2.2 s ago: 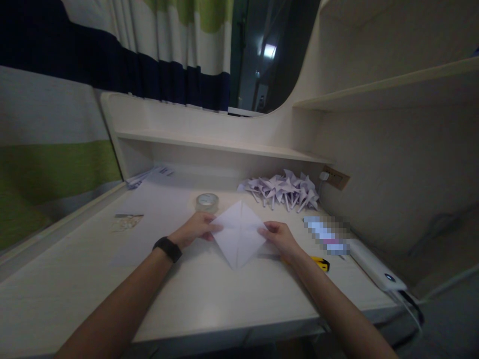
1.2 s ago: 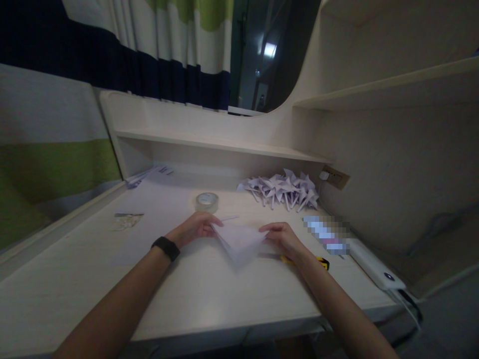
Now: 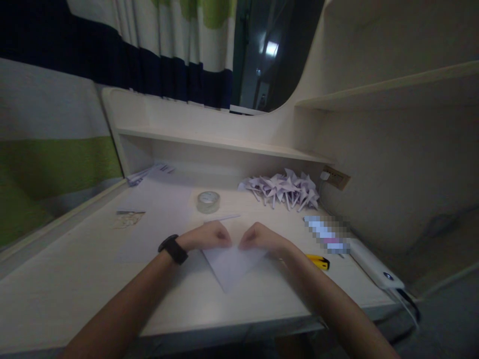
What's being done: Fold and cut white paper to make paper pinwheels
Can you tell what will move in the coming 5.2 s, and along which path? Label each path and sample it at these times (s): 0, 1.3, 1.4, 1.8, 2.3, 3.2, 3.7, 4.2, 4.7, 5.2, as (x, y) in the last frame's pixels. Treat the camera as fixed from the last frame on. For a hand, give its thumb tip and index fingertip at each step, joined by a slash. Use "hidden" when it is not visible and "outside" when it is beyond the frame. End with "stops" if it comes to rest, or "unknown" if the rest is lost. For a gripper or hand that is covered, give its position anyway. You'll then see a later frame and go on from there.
white square of paper: (231, 264) (234, 240) (232, 253) (238, 254) (239, 259) (242, 257) (243, 260) stops
yellow utility knife: (311, 260) (311, 260) (311, 260) (303, 259) (293, 260) (283, 263) (284, 264) (282, 264) (281, 264) (295, 274)
left hand: (232, 246)/(227, 252) (194, 247)/(207, 244) (190, 265)/(205, 262) (233, 247)/(252, 236) (246, 249)/(246, 251) (244, 243)/(242, 245) (245, 257)/(252, 245) stops
right hand: (242, 249)/(242, 251) (272, 259)/(265, 258) (276, 270)/(267, 271) (293, 259)/(289, 249) (284, 260)/(278, 255) (276, 265)/(268, 259) (274, 267)/(268, 259) (273, 266)/(267, 261) (271, 264)/(265, 259) (284, 276)/(277, 270)

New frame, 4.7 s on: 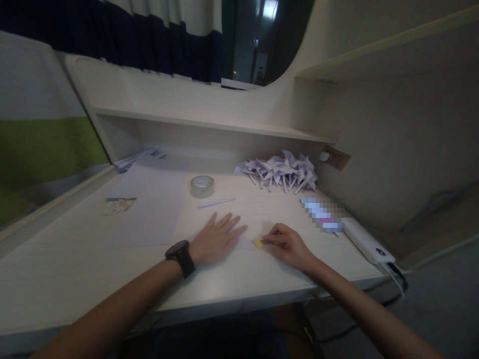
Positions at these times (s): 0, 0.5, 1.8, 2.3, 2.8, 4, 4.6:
white square of paper: (238, 244) (238, 244) (230, 231) (215, 233) (224, 236) (229, 233) (233, 238)
yellow utility knife: (276, 244) (289, 253) (301, 242) (300, 241) (293, 236) (274, 234) (269, 240)
left hand: (238, 240)/(248, 227) (238, 239)/(247, 228) (226, 214)/(226, 219) (187, 223)/(181, 212) (224, 222)/(230, 223) (226, 219)/(234, 205) (232, 236)/(237, 220)
right hand: (266, 245)/(260, 240) (278, 255)/(271, 249) (290, 245)/(284, 240) (289, 244)/(284, 239) (282, 238)/(279, 233) (263, 234)/(257, 231) (259, 241)/(254, 239)

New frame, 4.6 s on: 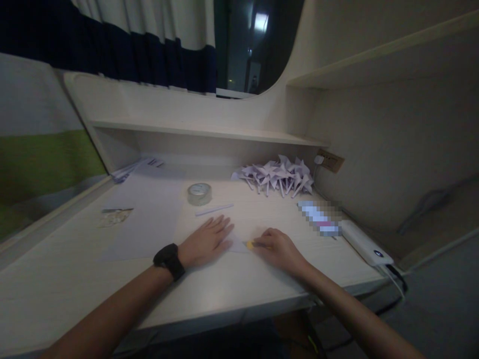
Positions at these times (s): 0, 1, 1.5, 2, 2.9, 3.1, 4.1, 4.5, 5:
white square of paper: (231, 245) (232, 245) (233, 245) (232, 243) (225, 234) (223, 234) (218, 221) (220, 197) (218, 214)
yellow utility knife: (267, 246) (270, 249) (270, 250) (281, 250) (295, 241) stops
right hand: (257, 247)/(252, 245) (257, 250)/(253, 248) (258, 250)/(253, 249) (269, 256)/(264, 253) (246, 233)/(241, 226) (225, 228)/(224, 221) (226, 219)/(228, 221) (237, 206)/(233, 207) (229, 216)/(229, 218)

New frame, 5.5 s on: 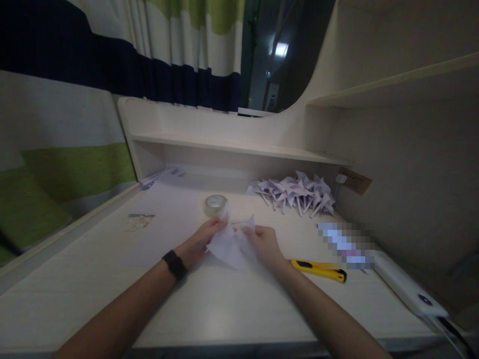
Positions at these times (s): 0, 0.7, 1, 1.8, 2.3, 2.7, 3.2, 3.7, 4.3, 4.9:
white square of paper: (233, 244) (235, 236) (230, 231) (235, 229) (236, 228) (237, 252) (233, 267) (226, 281) (228, 272) (228, 272)
yellow utility knife: (316, 269) (316, 269) (316, 269) (316, 269) (316, 269) (316, 269) (316, 269) (315, 269) (302, 260) (300, 244)
left hand: (229, 221)/(233, 225) (229, 233)/(231, 226) (224, 231)/(227, 222) (232, 233)/(230, 225) (231, 238)/(227, 226) (226, 256)/(219, 262) (233, 266)/(232, 257) (240, 264)/(247, 246) (258, 251)/(259, 243) (257, 248)/(256, 252)
right hand: (244, 227)/(244, 241) (254, 219)/(248, 228) (263, 213)/(244, 227) (245, 231)/(245, 231) (252, 235)/(252, 234) (254, 240)/(252, 243) (286, 251)/(279, 239) (317, 272)/(312, 262) (303, 268)/(302, 257) (277, 252)/(267, 235)

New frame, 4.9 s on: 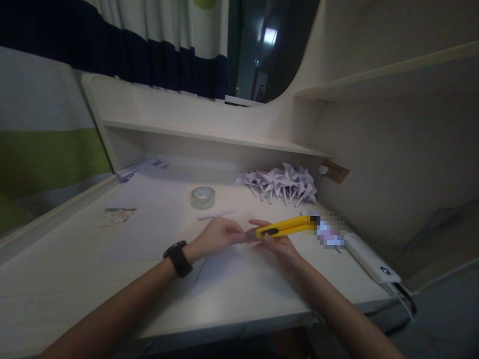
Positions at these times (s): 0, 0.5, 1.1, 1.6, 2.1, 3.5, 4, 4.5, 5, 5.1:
white square of paper: (217, 259) (216, 263) (224, 251) stops
yellow utility knife: (284, 228) (293, 238) (294, 247) (292, 246) (292, 247) (292, 255) (293, 260) (295, 265) (297, 268) (298, 269)
left hand: (245, 236)/(244, 240) (235, 261)/(239, 262) (235, 271)/(246, 263) (235, 270)/(247, 262) (234, 270)/(246, 262) (235, 270)/(245, 262) (230, 269)/(242, 263) (228, 268)/(240, 262) (227, 265)/(241, 263) (227, 264)/(241, 262)
right hand: (263, 238)/(254, 224) (263, 238)/(261, 239) (263, 250)/(259, 254) (261, 249)/(257, 254) (261, 249)/(257, 254) (259, 253)/(251, 260) (258, 255)/(251, 261) (259, 259)/(253, 263) (258, 265)/(251, 261) (259, 266)/(252, 262)

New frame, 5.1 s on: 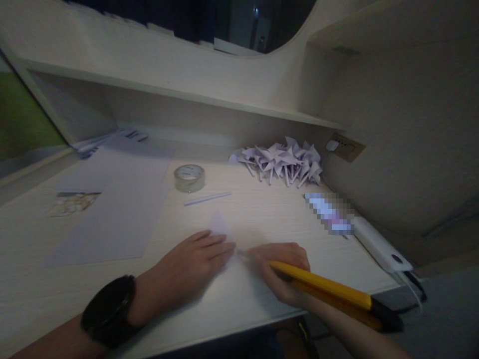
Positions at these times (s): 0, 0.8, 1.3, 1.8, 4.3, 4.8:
yellow utility knife: (324, 288) (325, 286) (327, 288) (326, 287) hidden (326, 275)
left hand: (220, 263)/(238, 257) (226, 269)/(240, 258) stops

